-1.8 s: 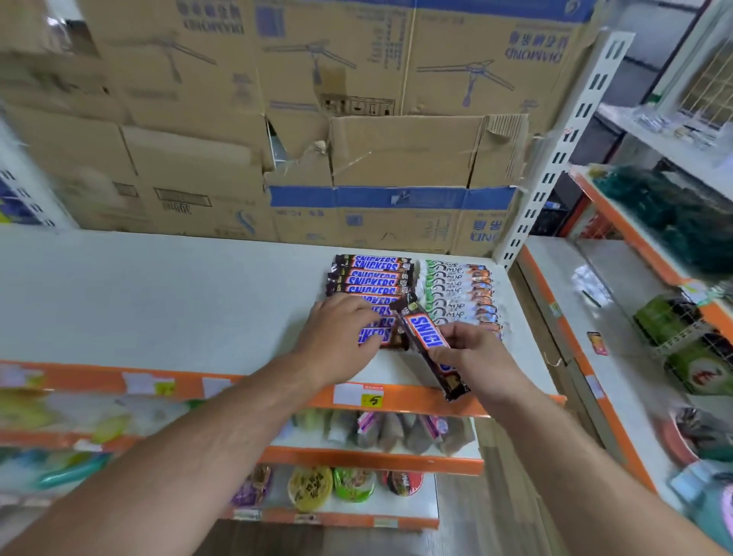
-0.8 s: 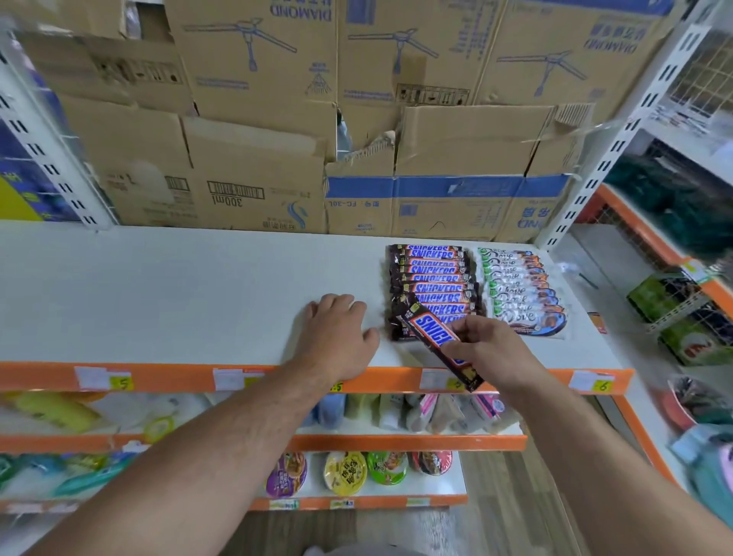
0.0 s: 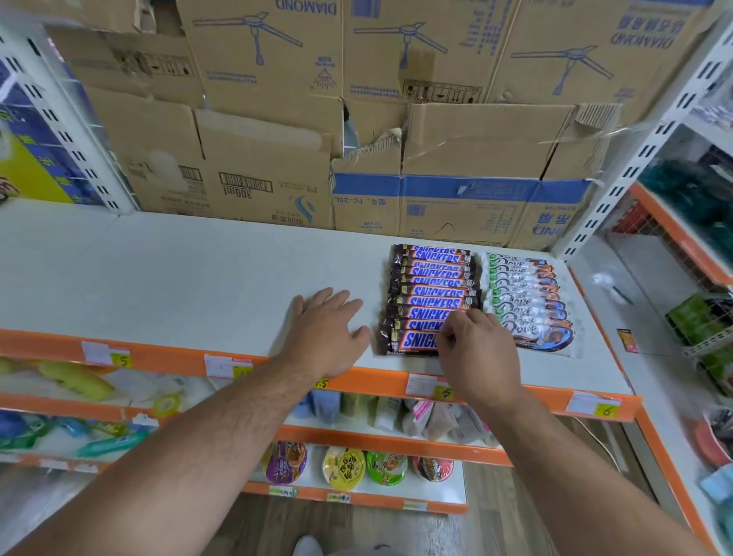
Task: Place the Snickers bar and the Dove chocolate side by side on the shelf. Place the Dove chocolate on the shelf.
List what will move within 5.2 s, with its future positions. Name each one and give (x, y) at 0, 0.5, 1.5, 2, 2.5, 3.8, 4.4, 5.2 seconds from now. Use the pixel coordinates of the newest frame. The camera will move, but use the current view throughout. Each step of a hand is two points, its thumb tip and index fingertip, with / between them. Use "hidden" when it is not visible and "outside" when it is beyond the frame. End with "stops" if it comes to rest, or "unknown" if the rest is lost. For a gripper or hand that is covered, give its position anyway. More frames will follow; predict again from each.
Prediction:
left hand: (364, 324)/(358, 295) (355, 328)/(346, 297) outside outside outside outside outside outside
right hand: (446, 337)/(452, 342) (414, 346)/(418, 326) outside/(12, 290) outside outside outside outside outside

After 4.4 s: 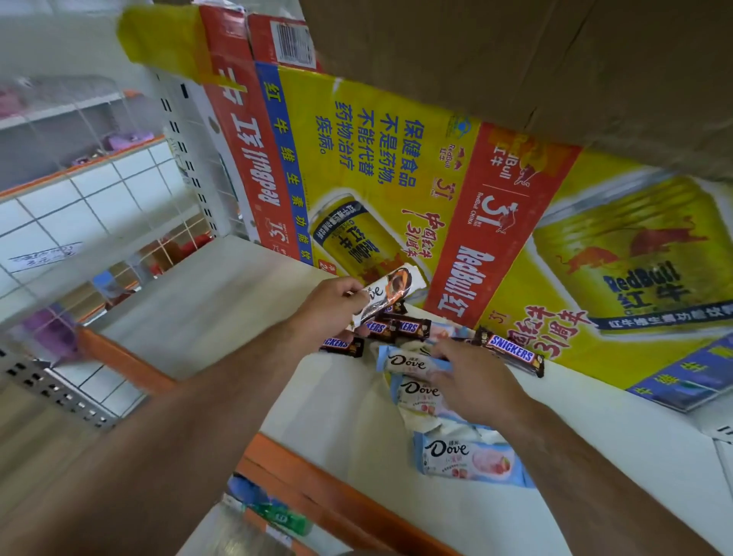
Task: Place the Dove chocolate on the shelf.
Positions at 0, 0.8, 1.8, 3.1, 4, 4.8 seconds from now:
white and brown Dove bar: (384, 293) (552, 427) outside outside outside outside
blue and pink Dove bar: (419, 366) (626, 507) outside outside outside outside
left hand: (365, 297)/(369, 301) (530, 465)/(544, 436) outside outside outside outside
right hand: (427, 369)/(430, 355) (649, 538)/(648, 510) outside outside outside unknown

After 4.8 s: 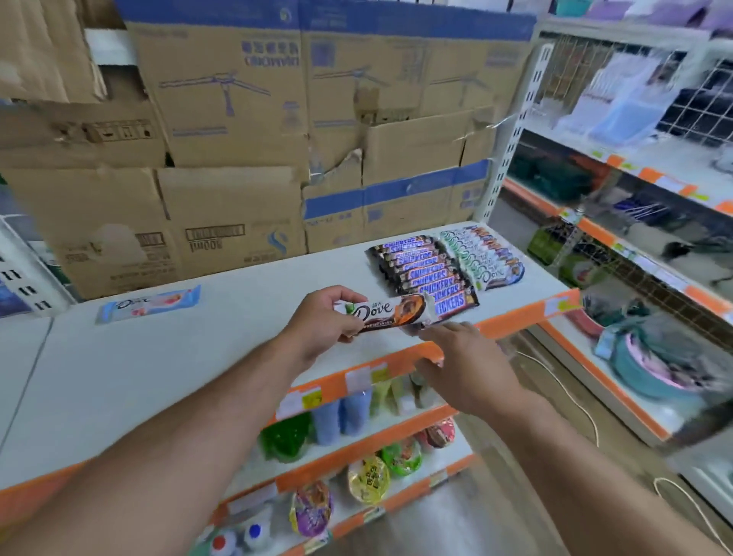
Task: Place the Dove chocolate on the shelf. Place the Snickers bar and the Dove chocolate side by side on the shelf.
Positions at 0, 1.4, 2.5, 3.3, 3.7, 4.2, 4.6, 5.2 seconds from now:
white and brown Dove bar: (383, 312) (505, 270) (507, 282) (507, 282) hidden hidden hidden hidden
left hand: (358, 329)/(365, 308) (491, 277)/(497, 262) (501, 280)/(486, 263) (359, 343)/(335, 312) (154, 429)/(125, 394) outside outside outside
right hand: (416, 359)/(417, 331) (535, 282)/(538, 281) (534, 284)/(536, 276) (401, 341)/(393, 306) (208, 414)/(202, 365) outside outside outside

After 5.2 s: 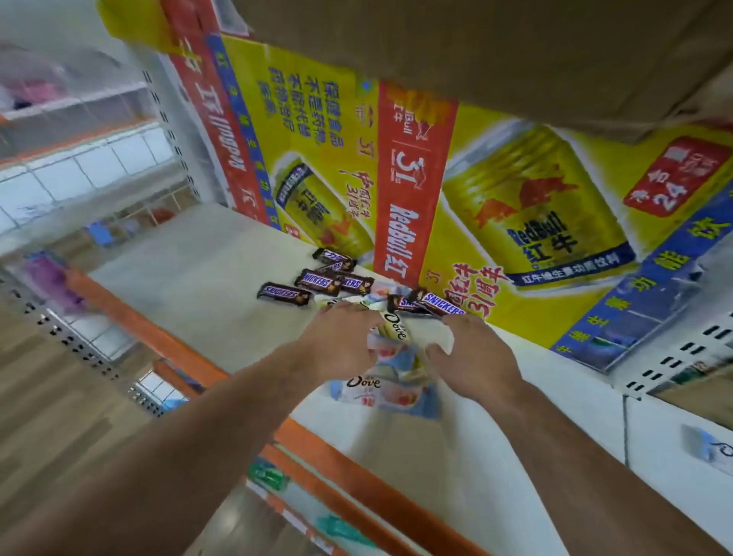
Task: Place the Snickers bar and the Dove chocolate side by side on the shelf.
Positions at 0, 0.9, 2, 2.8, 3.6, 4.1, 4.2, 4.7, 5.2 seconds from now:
blue and pink Dove bar: (386, 350) (365, 319) (594, 496) outside outside outside outside outside outside
Snickers bar: (442, 306) (443, 320) (652, 495) outside outside outside outside outside outside
left hand: (371, 348)/(382, 322) (351, 332)/(367, 311) (575, 519)/(591, 477) outside outside outside outside outside outside
right hand: (430, 342)/(445, 315) (443, 332)/(457, 316) (686, 538)/(686, 515) outside outside outside outside outside outside

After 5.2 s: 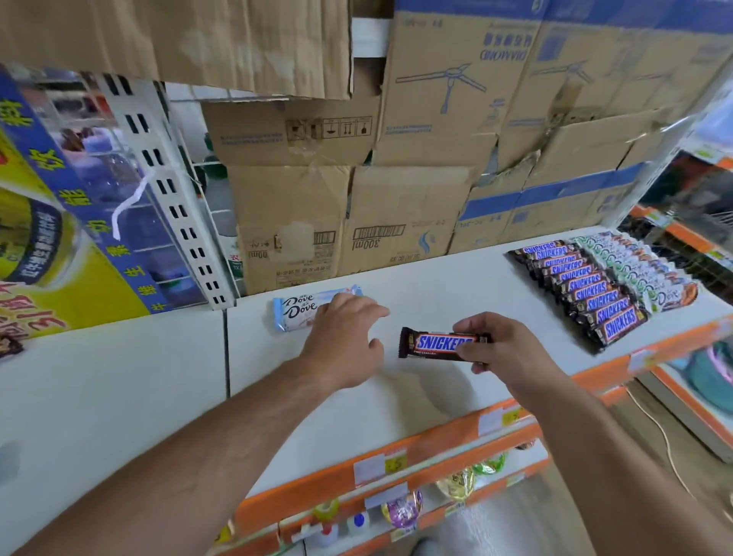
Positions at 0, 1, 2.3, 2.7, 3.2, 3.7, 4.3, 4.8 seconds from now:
Snickers bar: (444, 344) (480, 267) (465, 264) stops
left hand: (374, 338)/(387, 308) (457, 316)/(442, 298) (463, 313)/(442, 292) (405, 348)/(379, 317) (162, 498)/(132, 444) outside outside outside
right hand: (460, 351)/(456, 335) (490, 267)/(488, 259) (491, 302)/(486, 293) (429, 338)/(420, 312) (222, 454)/(214, 401) outside outside outside

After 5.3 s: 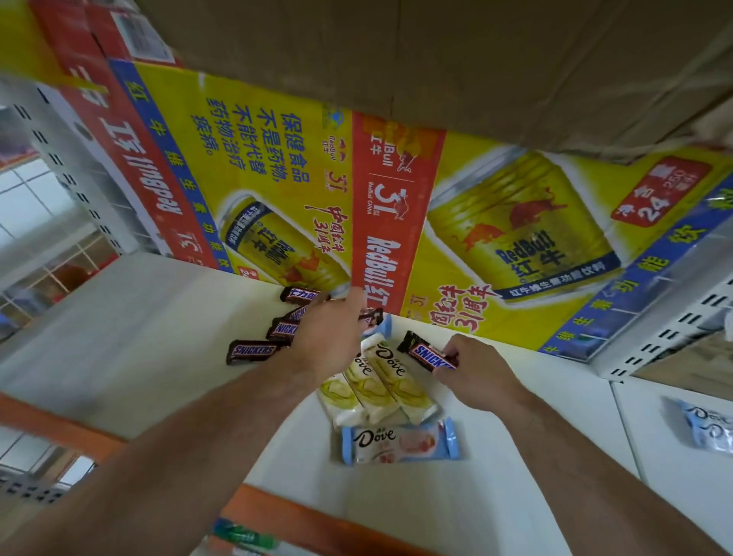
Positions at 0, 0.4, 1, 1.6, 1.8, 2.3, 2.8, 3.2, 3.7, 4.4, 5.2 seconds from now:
Snickers bar: (432, 357) (491, 380) (609, 462) outside outside outside outside outside outside outside outside
small Snickers bar: (365, 318) (430, 362) (531, 448) outside outside outside outside outside outside outside outside
left hand: (362, 321)/(360, 311) (421, 386)/(436, 354) (523, 469)/(537, 437) outside outside outside outside outside outside outside outside
right hand: (436, 368)/(444, 361) (505, 399)/(500, 381) (627, 480)/(620, 458) outside outside outside outside outside outside outside outside

